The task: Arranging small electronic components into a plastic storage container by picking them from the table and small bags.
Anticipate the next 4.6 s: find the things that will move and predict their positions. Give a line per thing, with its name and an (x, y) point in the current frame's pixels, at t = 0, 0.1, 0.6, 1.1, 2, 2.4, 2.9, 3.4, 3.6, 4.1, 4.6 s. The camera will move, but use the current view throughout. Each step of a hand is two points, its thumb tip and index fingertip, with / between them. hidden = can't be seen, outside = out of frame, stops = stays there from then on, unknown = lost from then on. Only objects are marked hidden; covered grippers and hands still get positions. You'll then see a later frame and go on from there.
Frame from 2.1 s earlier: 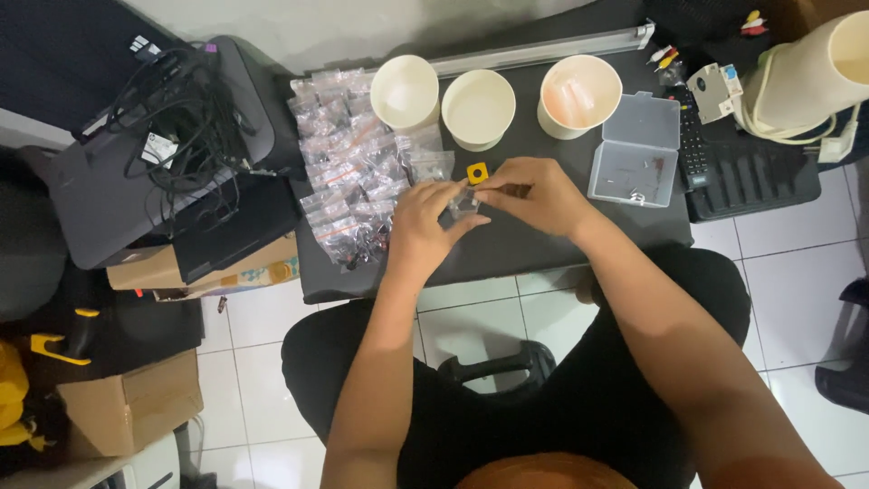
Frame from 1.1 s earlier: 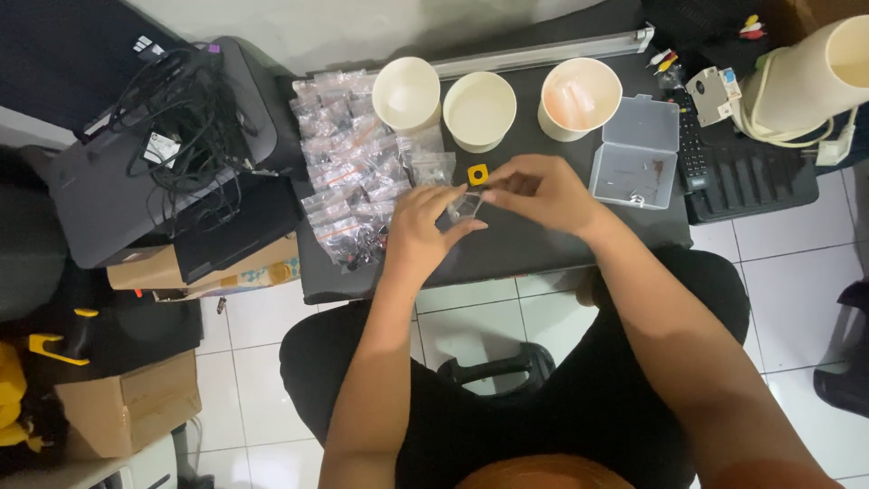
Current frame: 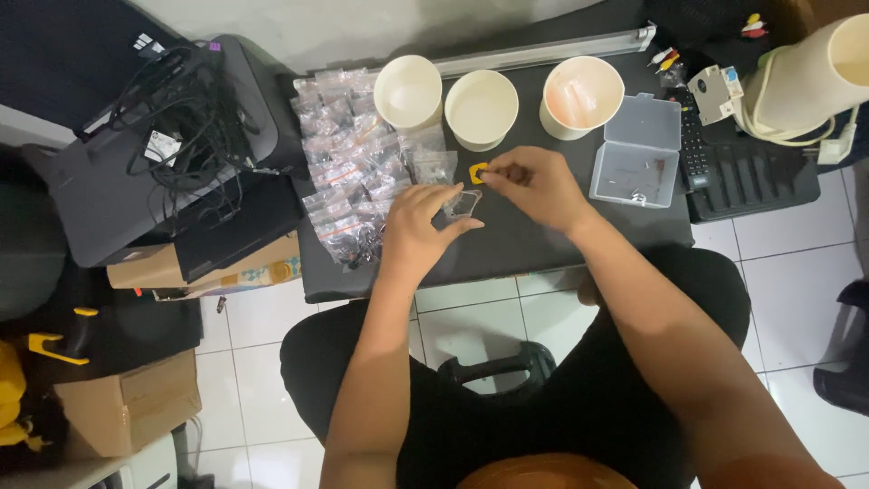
small clear zip bag: (462, 205) (463, 205) (467, 205) (467, 206) (470, 206) (474, 201) (484, 206) stops
yellow square component: (478, 173) (478, 173) (478, 173) (478, 173) (474, 209) (475, 203) (486, 207) stops
small black component: hidden hidden hidden hidden hidden (508, 173) (504, 170) (489, 181) (479, 207) stops
small black component: hidden hidden hidden hidden hidden hidden hidden hidden hidden (526, 166) (501, 160)
left hand: (478, 221)/(460, 185) (480, 221)/(462, 185) (482, 225)/(465, 187) (480, 226)/(466, 185) (489, 226)/(474, 186) (491, 220)/(472, 181) (499, 226)/(482, 181) (499, 222)/(471, 168) (499, 221)/(471, 169) (502, 222)/(486, 180) (502, 222)/(477, 172)
right hand: (486, 180)/(489, 171) (485, 187)/(484, 178) (499, 181)/(496, 172) (482, 185)/(488, 165) (484, 207)/(484, 183) (519, 168)/(517, 157) (509, 175)/(513, 167) (492, 191)/(497, 172) (488, 189)/(492, 173) (528, 176)/(530, 157) (500, 170)/(499, 153)

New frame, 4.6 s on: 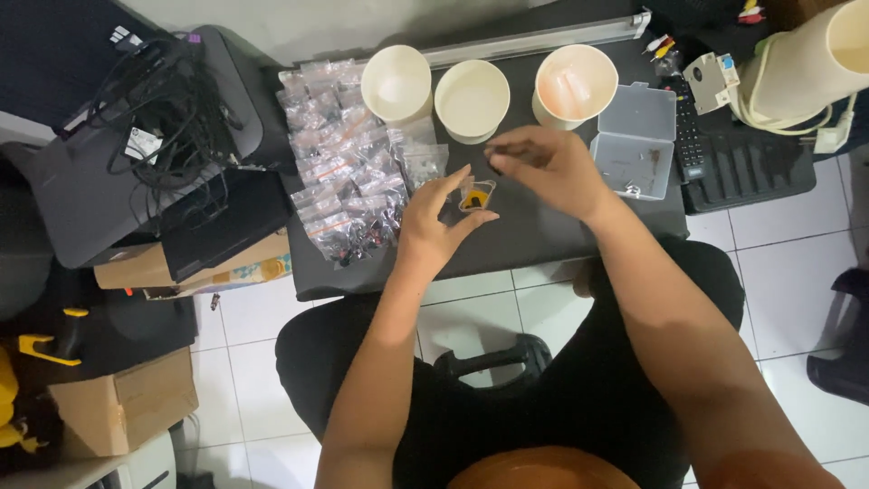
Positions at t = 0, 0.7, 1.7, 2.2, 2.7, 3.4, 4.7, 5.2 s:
small clear zip bag: (475, 196) (483, 191) (539, 212) stops
yellow square component: (475, 198) (482, 194) (540, 213) (539, 213) hidden hidden hidden hidden
small black component: (492, 153) (486, 192) hidden hidden hidden hidden hidden hidden
left hand: (494, 217)/(468, 166) (501, 212)/(474, 159) (551, 232)/(540, 196) (551, 233)/(541, 195) (548, 224)/(530, 171) stops
right hand: (490, 164)/(489, 147) (492, 184)/(488, 167) (642, 174)/(645, 170) (617, 178)/(640, 169) (556, 201)/(552, 196) (613, 165)/(620, 155) (604, 165)/(614, 171) (651, 175)/(653, 169)

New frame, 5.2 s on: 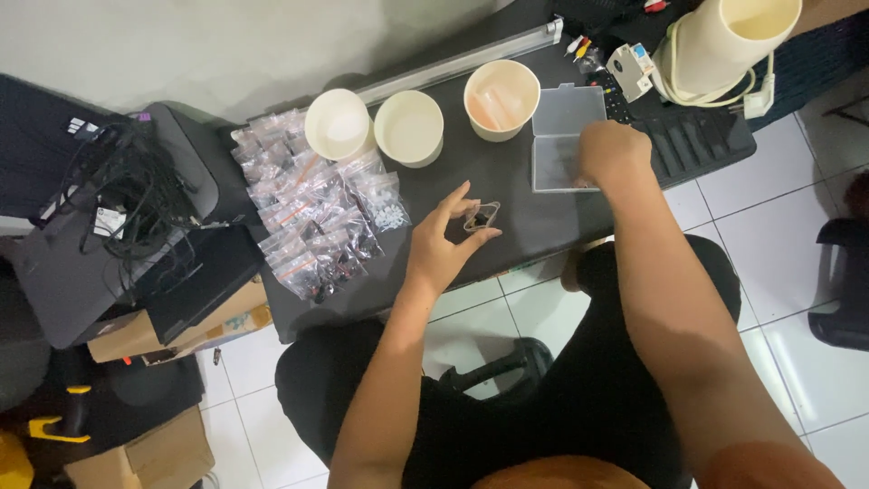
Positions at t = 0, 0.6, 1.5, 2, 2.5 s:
right hand: (594, 166)/(596, 160) (565, 151)/(576, 152) (590, 160)/(598, 158) (589, 172)/(600, 166) (556, 187)/(584, 171)

